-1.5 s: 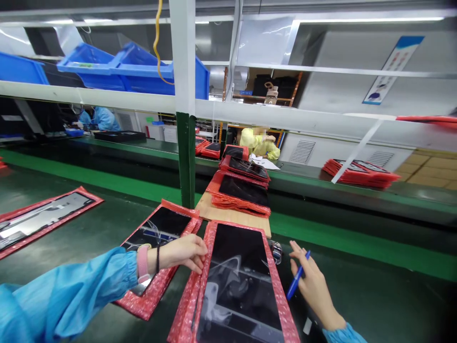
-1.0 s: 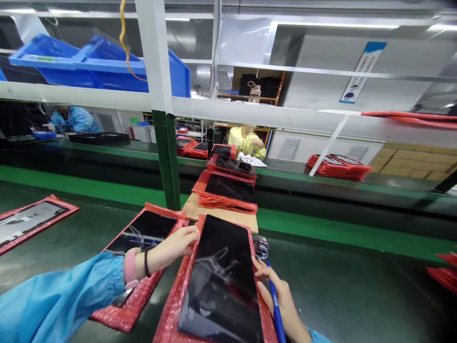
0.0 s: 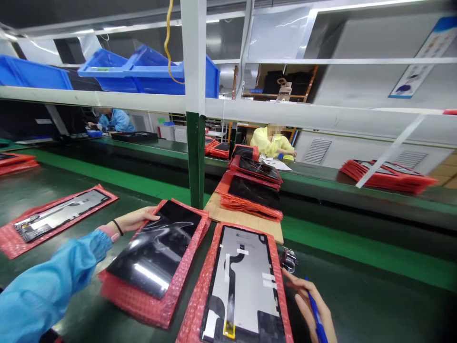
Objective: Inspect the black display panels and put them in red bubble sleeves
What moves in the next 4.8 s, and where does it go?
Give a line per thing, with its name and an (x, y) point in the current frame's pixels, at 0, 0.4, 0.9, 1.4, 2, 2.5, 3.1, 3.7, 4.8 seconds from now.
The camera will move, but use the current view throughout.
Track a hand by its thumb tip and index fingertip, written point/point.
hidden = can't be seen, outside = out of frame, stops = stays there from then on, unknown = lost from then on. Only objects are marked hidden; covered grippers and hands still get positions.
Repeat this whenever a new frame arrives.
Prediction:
blue pen: (316, 314) (334, 326) (301, 300) (299, 300) (300, 288) (364, 302) (347, 269) (340, 266) (337, 267)
black display panel: (159, 248) (157, 240) stops
red bubble sleeve: (146, 297) (146, 286) (119, 260) stops
black display panel: (243, 286) (243, 286) (243, 286) (243, 286) (248, 285) (251, 248) (257, 224) (255, 221) (259, 221)
left hand: (165, 219)/(170, 212) (173, 209)/(174, 207) (215, 261)/(217, 250) (216, 259)/(217, 247) (242, 264)/(244, 248) (240, 223)/(243, 203) (245, 201)/(244, 185) (242, 199)/(242, 185) (246, 206)/(246, 190)
right hand: (294, 290)/(291, 284) (309, 291)/(296, 289) (263, 282)/(277, 301) (263, 289)/(282, 308) (274, 273)/(281, 291) (314, 253)/(299, 258) (295, 227)/(296, 240) (289, 225)/(295, 243) (289, 223)/(300, 248)

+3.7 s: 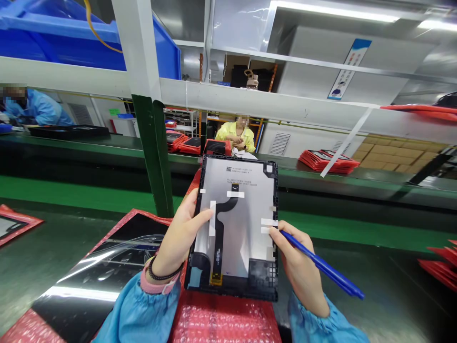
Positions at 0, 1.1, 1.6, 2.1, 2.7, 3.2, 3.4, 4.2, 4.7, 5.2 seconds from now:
blue pen: (321, 265) (318, 264) (333, 267) (338, 258) (335, 274) (318, 279) (309, 281) (298, 301) (331, 308) (344, 319)
black display panel: (233, 227) (238, 226) (236, 225) (261, 234) (271, 228) (269, 235) (241, 211) (224, 212) (217, 226) (218, 235)
left hand: (216, 206)/(216, 188) (222, 214)/(221, 194) (218, 209)/(216, 190) (239, 242)/(263, 238) (242, 252)/(250, 255) (208, 197)/(209, 198) (184, 193)/(186, 192) (163, 191)/(167, 191) (159, 192)/(161, 195) (163, 191)/(165, 197)
right hand: (269, 226)/(276, 245) (268, 224)/(281, 248) (281, 224)/(276, 232) (320, 234)/(273, 232) (311, 254)/(284, 237) unknown

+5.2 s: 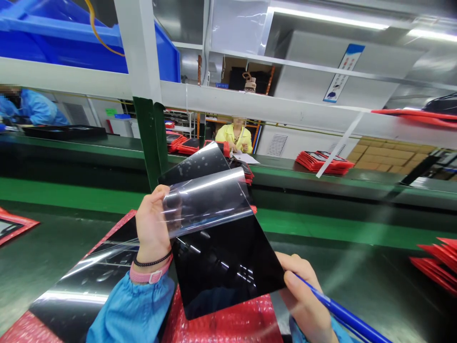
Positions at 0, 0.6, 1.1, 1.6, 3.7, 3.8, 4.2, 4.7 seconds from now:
blue pen: (337, 311) (314, 306) (287, 299) (296, 299) hidden hidden (338, 258) (332, 256)
black display panel: (218, 233) (229, 259) (231, 262) (234, 267) (276, 267) (277, 266) (278, 268) (271, 265)
left hand: (164, 191)/(166, 197) (182, 199)/(194, 212) (184, 207)/(195, 221) (189, 220)/(201, 233) (251, 300)/(244, 244) (254, 304)/(248, 247) (259, 312)/(251, 245) (253, 304)/(248, 244)
right hand: (285, 274)/(271, 261) (259, 271)/(253, 252) (252, 274)/(289, 224) (257, 285)/(291, 268) unknown

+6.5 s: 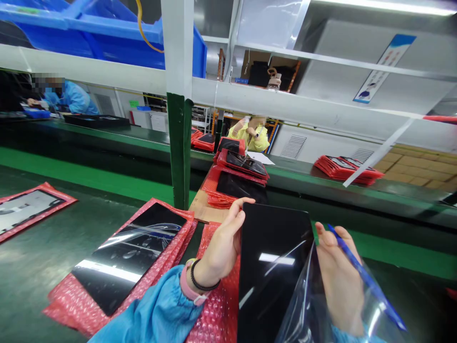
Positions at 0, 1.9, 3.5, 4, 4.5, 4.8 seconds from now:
blue pen: (365, 275) (310, 297) hidden (293, 292) (322, 316) outside
black display panel: (277, 278) (239, 300) (133, 270) (131, 255) (134, 257) (136, 258)
red bubble sleeve: (223, 300) (191, 309) outside (108, 323) (103, 299) (97, 274)
right hand: (321, 235)/(335, 228) (281, 264)/(284, 254) unknown

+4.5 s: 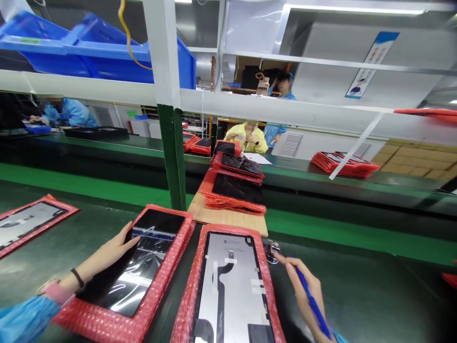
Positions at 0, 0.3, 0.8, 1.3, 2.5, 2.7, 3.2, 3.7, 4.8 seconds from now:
blue pen: (313, 303) (302, 327) (291, 320) (291, 299) (340, 268) (332, 272) (337, 269) (337, 267) (332, 259)
red bubble sleeve: (104, 292) (98, 267) stops
black display panel: (231, 291) (231, 291) (231, 291) (238, 289) (245, 237) (243, 236) (245, 238) (245, 240) (260, 231)
right hand: (285, 263)/(277, 264) (265, 292)/(260, 306) (255, 304)/(273, 324) (267, 281)/(272, 304) (294, 238)/(286, 224) (282, 237)/(276, 229) (287, 237)/(283, 229) (286, 233)/(286, 231) (301, 236)/(285, 231)

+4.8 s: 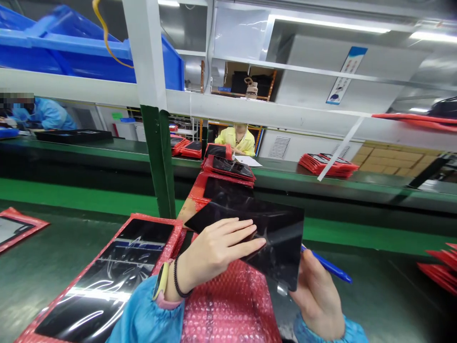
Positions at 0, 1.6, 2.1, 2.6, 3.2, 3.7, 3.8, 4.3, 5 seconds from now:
blue pen: (327, 265) (291, 298) (315, 306) (340, 316) (328, 305) (305, 312) (300, 299) (307, 302) (305, 312)
black display panel: (253, 238) (231, 209) (225, 225) (222, 232) (235, 262) stops
left hand: (235, 242)/(268, 241) (170, 196)/(175, 194) (166, 196)/(168, 196) (170, 195)/(170, 198) (187, 205)/(193, 216) (189, 215)/(197, 225) (190, 216)/(198, 226) (183, 217)/(193, 226) (185, 219)/(195, 228)
right hand: (295, 242)/(279, 237) (260, 288)/(261, 222) (267, 262)/(260, 262) (288, 267)/(270, 274) (277, 263)/(268, 250) (254, 293)/(264, 233) (257, 287)/(289, 231) (259, 283)/(310, 244) (265, 270)/(294, 253)

